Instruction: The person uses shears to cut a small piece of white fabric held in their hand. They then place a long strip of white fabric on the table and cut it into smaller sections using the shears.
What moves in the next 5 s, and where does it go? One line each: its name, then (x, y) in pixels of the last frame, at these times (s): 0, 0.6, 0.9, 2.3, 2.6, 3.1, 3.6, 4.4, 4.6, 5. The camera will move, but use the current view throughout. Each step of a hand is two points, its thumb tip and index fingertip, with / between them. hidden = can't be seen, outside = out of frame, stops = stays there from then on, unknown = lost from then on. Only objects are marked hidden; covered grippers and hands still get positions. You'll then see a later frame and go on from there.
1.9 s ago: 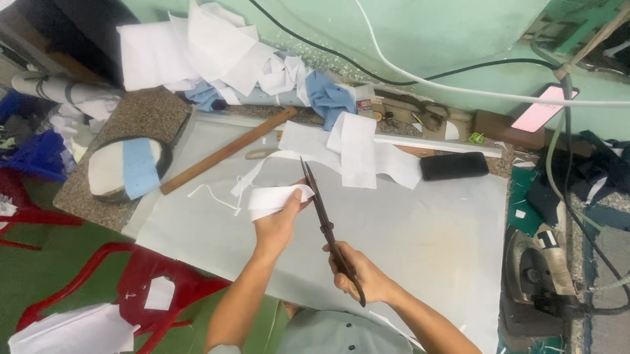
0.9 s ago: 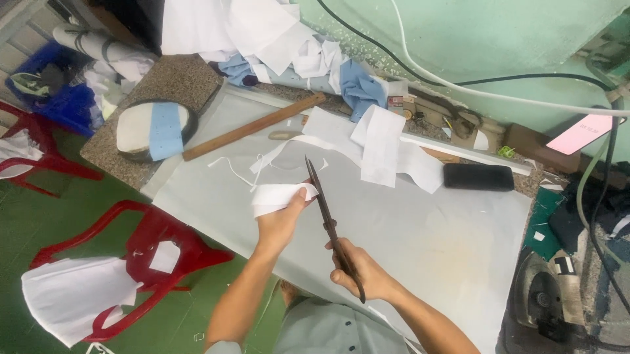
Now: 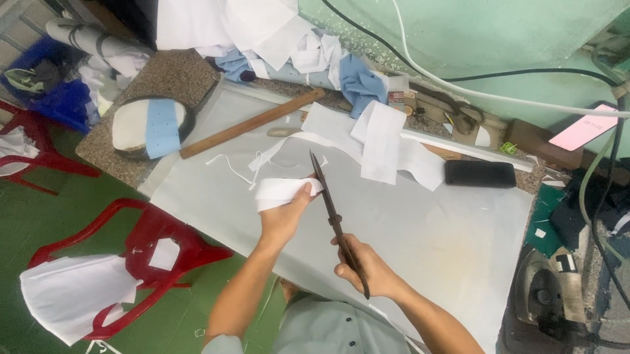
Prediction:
white fabric strip: (282, 192) (284, 179) stops
left hand: (307, 185)/(310, 175) (308, 171)/(306, 163) (310, 173)/(306, 167) (310, 180)/(306, 176) stops

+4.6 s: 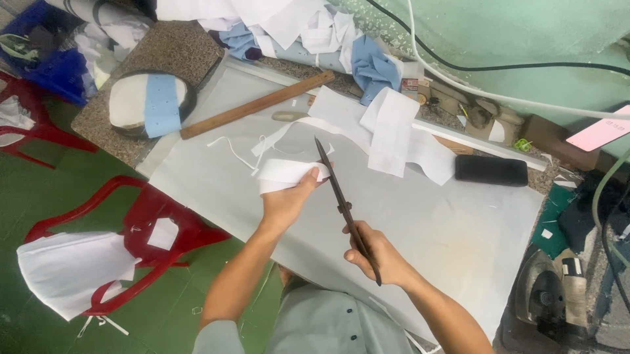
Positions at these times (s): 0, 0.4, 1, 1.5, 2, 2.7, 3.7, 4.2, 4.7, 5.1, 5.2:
large dark metal shears: (345, 207) (345, 207) (342, 211) (363, 207) (369, 201) (385, 169) (369, 145) (378, 174) (385, 166) (398, 169) (385, 172)
white fabric strip: (287, 173) (288, 172) (289, 176) (298, 196) (255, 103) stops
white fabric strip: (307, 121) (307, 121) (307, 121) (307, 121) (307, 121) (331, 191) (327, 199) (333, 188) (343, 206) (329, 209) (325, 203)
left hand: (315, 170)/(310, 167) (314, 170)/(309, 166) (314, 170)/(315, 170) (323, 194)/(323, 200) (296, 128)/(280, 129) (312, 183)/(321, 176) (311, 182)/(323, 176) (308, 159)/(320, 148) (347, 232)/(337, 239) (332, 198)/(332, 204) (338, 195)/(337, 199)
right hand: (342, 256)/(344, 241) (345, 253)/(345, 240) (345, 259)/(338, 240) (358, 239)/(368, 233) (350, 220)/(370, 222) (361, 205)/(374, 194) (351, 183)/(360, 175) (350, 226)/(364, 205) (356, 201)/(364, 192) (366, 195)/(374, 192) (361, 199)/(363, 197)

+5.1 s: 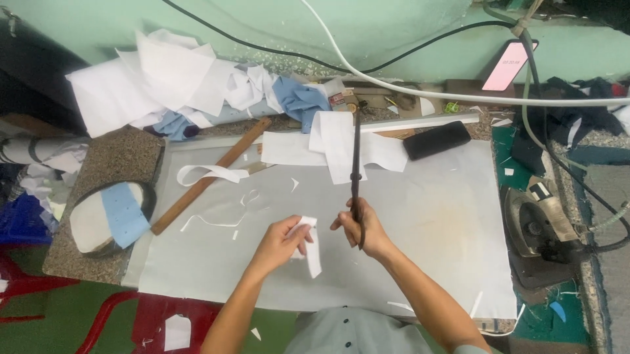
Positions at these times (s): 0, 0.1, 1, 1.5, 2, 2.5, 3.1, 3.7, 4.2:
large dark metal shears: (355, 178) (345, 185) (336, 173) (343, 179) (311, 243) (306, 235) (312, 234) (312, 229) (312, 229)
white fabric strip: (310, 241) (304, 238) (284, 220) (279, 239) (245, 212) (249, 214) (253, 216) (258, 214) (259, 214)
left hand: (310, 230)/(313, 234) (313, 224)/(315, 228) (332, 263)/(332, 265) (309, 230)/(306, 240) (261, 203)/(261, 190) (266, 203)/(263, 204) (268, 206)/(270, 210) (275, 204)/(277, 204) (277, 203)/(275, 204)
right hand: (338, 213)/(345, 206) (335, 219)/(338, 215) (313, 217)/(328, 206) (321, 228)/(332, 209) (327, 286)/(308, 261) (319, 278)/(310, 263) (314, 274)/(318, 262) (310, 275)/(311, 254) (310, 272)/(314, 255)

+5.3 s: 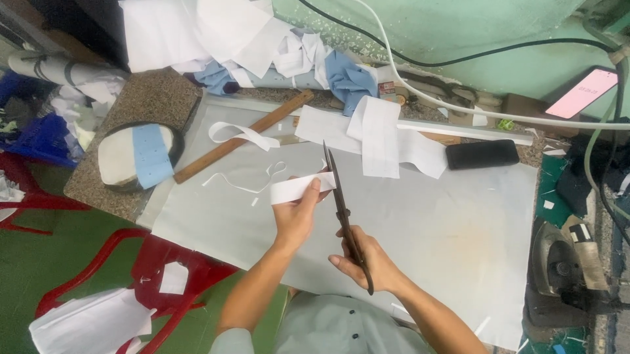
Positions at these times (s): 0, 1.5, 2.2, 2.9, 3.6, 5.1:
right hand: (333, 259)/(338, 240) (334, 255)/(340, 243) (339, 255)/(342, 244) (343, 253)/(345, 245) (344, 253)/(346, 244) (350, 253)/(351, 246)

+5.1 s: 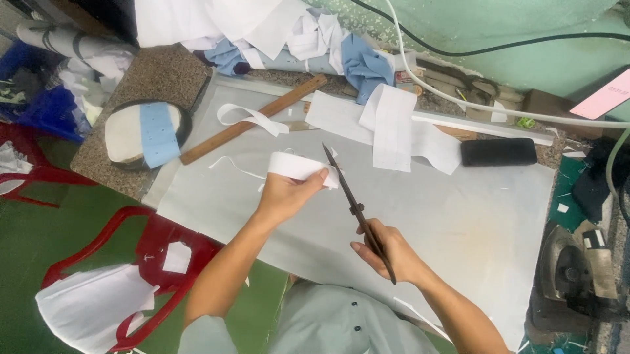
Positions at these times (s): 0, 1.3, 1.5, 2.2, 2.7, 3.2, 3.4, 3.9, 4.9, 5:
large dark metal shears: (356, 209) (356, 212) (355, 212) (355, 213) (353, 214) (353, 215) (353, 215) (352, 214) (372, 190) (366, 177)
white fabric strip: (299, 168) (296, 164) (294, 163) (294, 161) (293, 161) (294, 160) (294, 160) (296, 161) (283, 196) (316, 181)
left hand: (326, 173)/(326, 171) (318, 181)/(321, 185) (320, 179)/(323, 181) (314, 180)/(317, 183) (317, 181)/(321, 176) (317, 182)/(321, 170) (317, 182)/(320, 170) (314, 183)/(318, 172) (284, 179)/(286, 175) (320, 202)/(310, 168)
right hand: (357, 246)/(358, 239) (359, 248)/(359, 241) (359, 248)/(358, 241) (360, 249)/(360, 242) (360, 249)/(360, 243) (361, 249)/(360, 243) (361, 249)/(359, 243) (360, 250)/(359, 243) (358, 227)/(369, 217) (352, 217)/(360, 209)

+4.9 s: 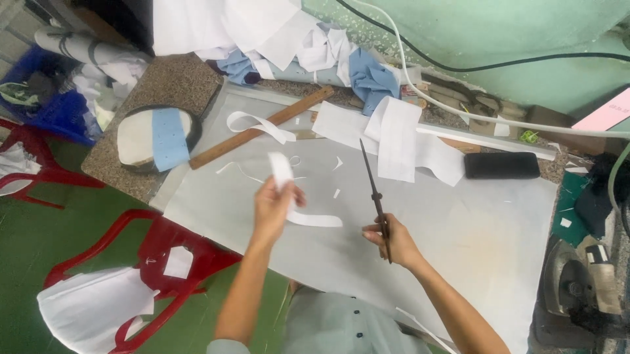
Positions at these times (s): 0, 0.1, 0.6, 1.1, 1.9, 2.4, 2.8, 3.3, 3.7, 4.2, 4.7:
large dark metal shears: (377, 198) (372, 185) (375, 161) (344, 215) (343, 219) (345, 220) (344, 220) (346, 219) (344, 216) stops
white fabric strip: (290, 202) (323, 187) (350, 211) (326, 192) (321, 181) (322, 182) (320, 182) (321, 181) (326, 186) stops
left hand: (292, 184)/(294, 181) (327, 208)/(317, 175) (351, 222)/(346, 228) (316, 180)/(321, 183) (313, 175)/(315, 181) (315, 177)/(317, 183) (313, 177)/(314, 184) (312, 176)/(315, 183) (318, 179)/(320, 191) stops
right hand: (363, 234)/(374, 225) (358, 224)/(365, 216) (355, 213)/(363, 196) (353, 274)/(343, 253) (340, 262)/(342, 249) (341, 260)/(344, 247) (343, 258)/(344, 247) (343, 255)/(347, 248) (340, 269)/(336, 238) (337, 260)/(340, 242) (336, 262)/(340, 242)

